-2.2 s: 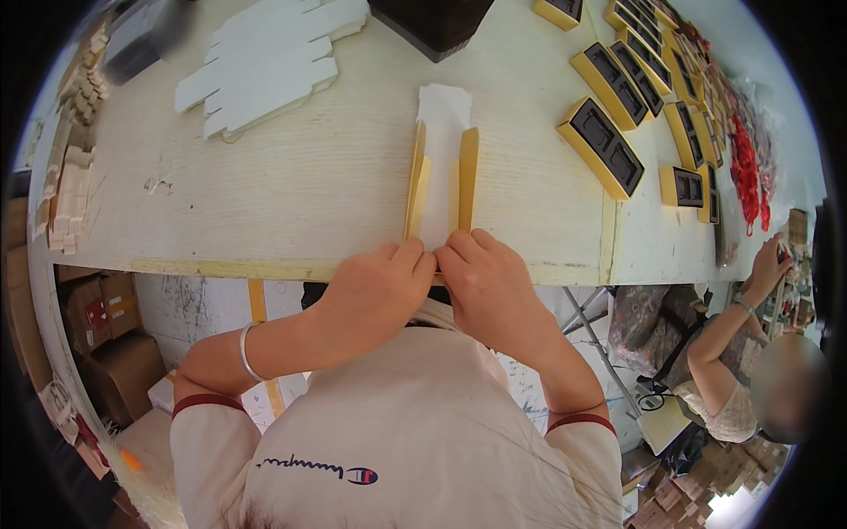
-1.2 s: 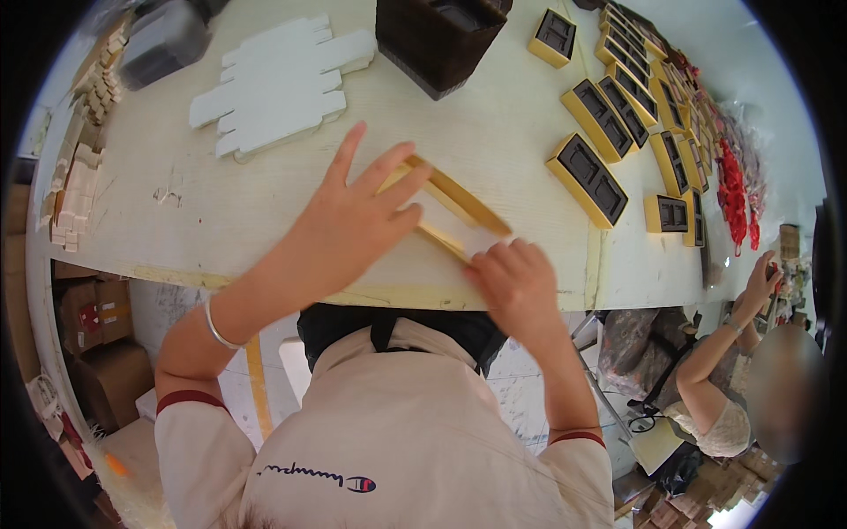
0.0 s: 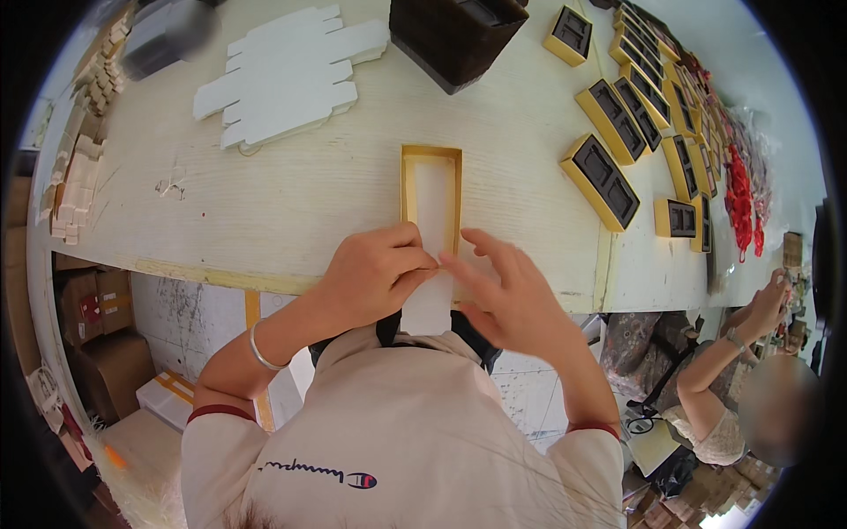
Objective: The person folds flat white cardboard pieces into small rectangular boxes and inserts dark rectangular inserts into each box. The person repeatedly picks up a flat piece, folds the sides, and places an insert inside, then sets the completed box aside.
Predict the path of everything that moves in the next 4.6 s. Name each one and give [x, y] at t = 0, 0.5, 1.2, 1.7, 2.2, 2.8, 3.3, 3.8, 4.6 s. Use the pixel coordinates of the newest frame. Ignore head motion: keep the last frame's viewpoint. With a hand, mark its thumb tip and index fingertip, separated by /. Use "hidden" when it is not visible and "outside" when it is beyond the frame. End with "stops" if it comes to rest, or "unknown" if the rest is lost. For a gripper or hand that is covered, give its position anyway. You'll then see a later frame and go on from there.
gold and white cardboard box: [431, 218] [437, 239] [429, 222] [428, 224] [409, 221] [447, 228] [401, 194] hidden hidden
dark plastic tray insert: hidden hidden hidden hidden outside outside [516, 231] [460, 224] [441, 224]
left hand: [428, 277]/[427, 273] [416, 297]/[431, 271] [426, 290]/[428, 272] [411, 295]/[411, 288] [406, 321]/[426, 276] [427, 271]/[431, 189] [442, 288]/[478, 203] [411, 255]/[438, 183] [396, 247]/[444, 209]
right hand: [463, 301]/[444, 258] [445, 302]/[447, 288] [443, 291]/[439, 264] [452, 301]/[445, 292] [470, 287]/[455, 282] [515, 18]/[518, 2] [617, 205]/[551, 195] [487, 253]/[491, 214] [485, 257]/[468, 227]

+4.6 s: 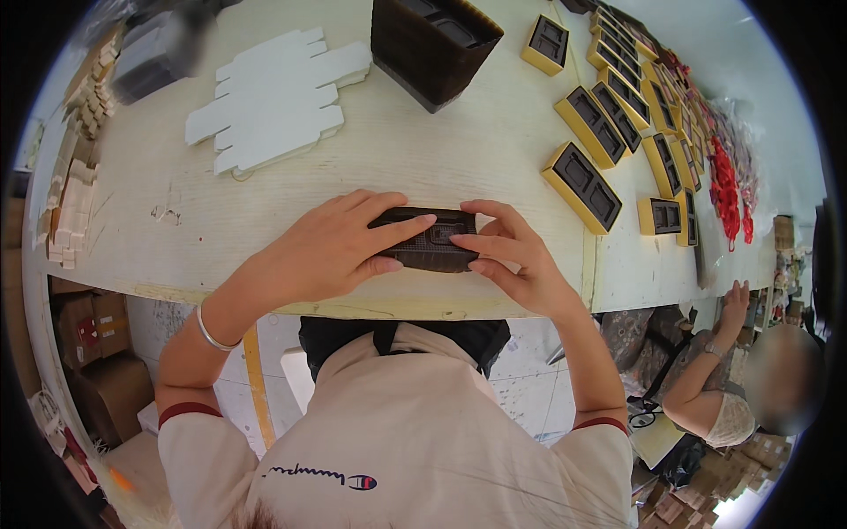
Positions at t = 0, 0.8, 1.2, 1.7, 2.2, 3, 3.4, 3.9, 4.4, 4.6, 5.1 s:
gold and white cardboard box: hidden [422, 256] [403, 224] [603, 165] [609, 179] stops
dark plastic tray insert: [426, 239] [421, 227] [447, 231] [607, 155] [616, 168] stops
gold and white cardboard box blank: [277, 99] [277, 99] [277, 99] [275, 97] [399, 251] [403, 250] [429, 232] [425, 274] [428, 280] [423, 271] [434, 244]
left hand: [386, 263]/[429, 225] [371, 275]/[408, 244] [359, 240]/[386, 186] [260, 162]/[262, 130] [368, 336]/[381, 320] [390, 310]/[381, 301] [399, 289]/[397, 268] [386, 246]/[404, 242] [391, 261]/[404, 262] [397, 274]/[404, 264] [412, 294]/[405, 268]
right hand: [472, 267]/[453, 240] [471, 272]/[458, 241] [466, 265]/[474, 229] [567, 197]/[594, 167] [429, 339]/[431, 329] [438, 306]/[438, 298] [409, 304]/[412, 259] [445, 322]/[442, 306] [422, 326]/[413, 311] [414, 303]/[422, 296] [456, 272]/[450, 251]

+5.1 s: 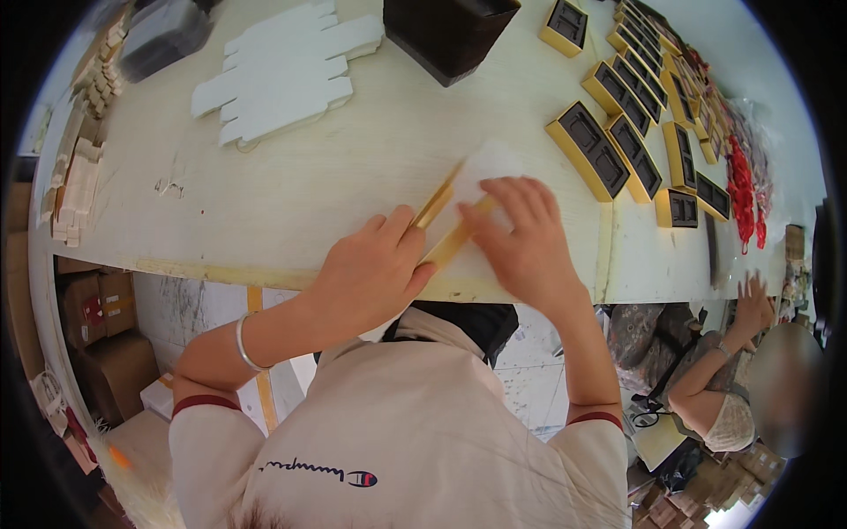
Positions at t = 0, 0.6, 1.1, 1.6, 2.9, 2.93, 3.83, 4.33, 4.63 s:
gold and white cardboard box blank: [447, 222] [464, 229] [458, 199] [459, 203] [450, 198] [450, 198] [460, 182] stops
left hand: [422, 273]/[415, 246] [403, 281]/[408, 261] [449, 275]/[444, 258] [442, 278]/[441, 265] [426, 268]/[434, 251] [425, 269]/[433, 251] [436, 251]/[441, 221] [419, 265]/[435, 249] [421, 262]/[427, 258]
right hand: [468, 253]/[464, 230] [458, 296]/[472, 279] [467, 298]/[459, 270] [468, 298]/[450, 270] [464, 274]/[470, 262] [463, 274]/[470, 263] [454, 241]/[463, 230] [455, 264]/[456, 250] [456, 270]/[457, 260]

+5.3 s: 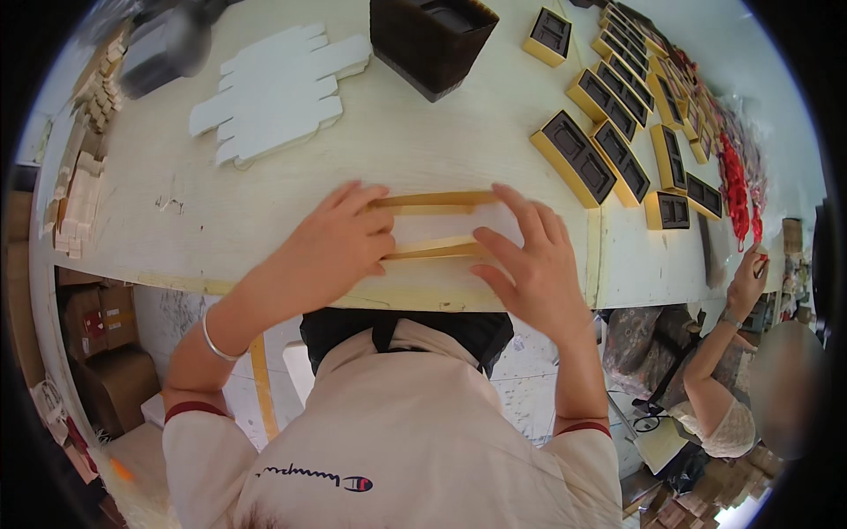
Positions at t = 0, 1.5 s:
gold and white cardboard box blank: [437, 226] [416, 230]
left hand: [375, 263]/[381, 248] [415, 284]/[412, 282]
right hand: [483, 266]/[488, 240] [447, 307]/[426, 277]

